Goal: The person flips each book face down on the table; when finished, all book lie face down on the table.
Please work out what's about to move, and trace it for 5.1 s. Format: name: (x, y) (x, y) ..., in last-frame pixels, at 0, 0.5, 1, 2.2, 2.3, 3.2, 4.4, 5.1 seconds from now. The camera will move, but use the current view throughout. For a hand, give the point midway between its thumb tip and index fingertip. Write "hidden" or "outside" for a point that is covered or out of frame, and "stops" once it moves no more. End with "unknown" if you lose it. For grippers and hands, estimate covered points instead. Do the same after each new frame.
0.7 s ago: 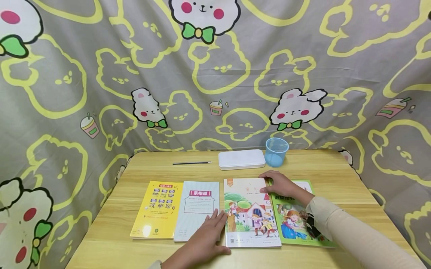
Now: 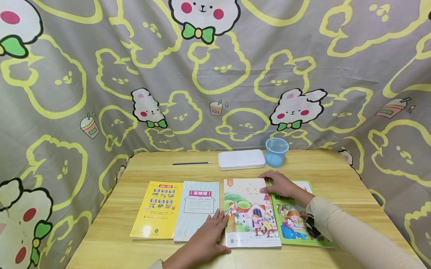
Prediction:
cream book with colorful illustrated cover: (251, 211) (251, 211) (251, 211) (252, 209) (252, 209) (249, 208) (246, 208) (242, 207)
left hand: (231, 236) (231, 233) (232, 229) (233, 224) (233, 223) (230, 218) (233, 217) (235, 218)

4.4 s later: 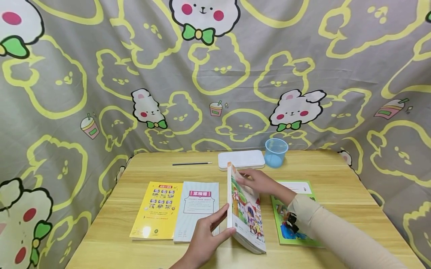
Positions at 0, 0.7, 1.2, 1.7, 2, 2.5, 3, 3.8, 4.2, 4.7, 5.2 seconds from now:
cream book with colorful illustrated cover: (246, 208) (242, 206) (236, 204) (229, 203) (229, 203) (235, 202) (239, 203) (243, 208) (244, 210) stops
left hand: (233, 217) (235, 218) (234, 218) (236, 219) (238, 221) (245, 223) (249, 223) (260, 224) (264, 228) (265, 232) (259, 241)
right hand: (237, 176) (234, 167) (233, 163) (234, 163) (236, 163) (241, 166) (246, 168) (254, 175) (256, 177) (259, 180) (261, 182)

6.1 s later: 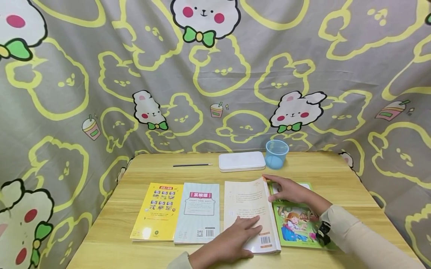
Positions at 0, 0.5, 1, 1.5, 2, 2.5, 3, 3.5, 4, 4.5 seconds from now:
right hand: (267, 187) (268, 189) (266, 191) (264, 192) (263, 193) (263, 193) (267, 191) (281, 190) (293, 190) (301, 189)

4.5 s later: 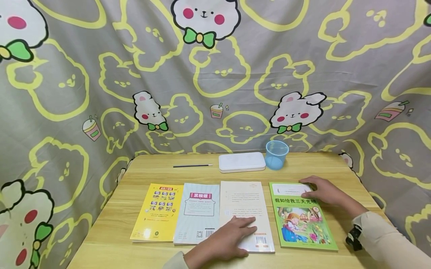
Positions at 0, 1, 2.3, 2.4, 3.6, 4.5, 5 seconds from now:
left hand: (254, 244) (281, 240) (289, 237) (290, 237) (295, 220) (296, 218) (299, 217)

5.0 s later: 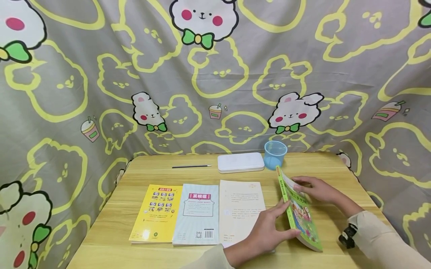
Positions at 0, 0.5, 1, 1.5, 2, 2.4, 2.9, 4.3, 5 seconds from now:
green book: (298, 209) (292, 207) (290, 205) (286, 202) (284, 200) (288, 203) (289, 206) (296, 212) (294, 214)
left hand: (297, 216) (303, 219) (306, 223) (306, 223) (309, 224) (303, 220) (298, 228) (294, 244) (293, 243)
right hand: (295, 184) (290, 180) (288, 173) (287, 166) (287, 165) (291, 167) (293, 169) (305, 181) (305, 187)

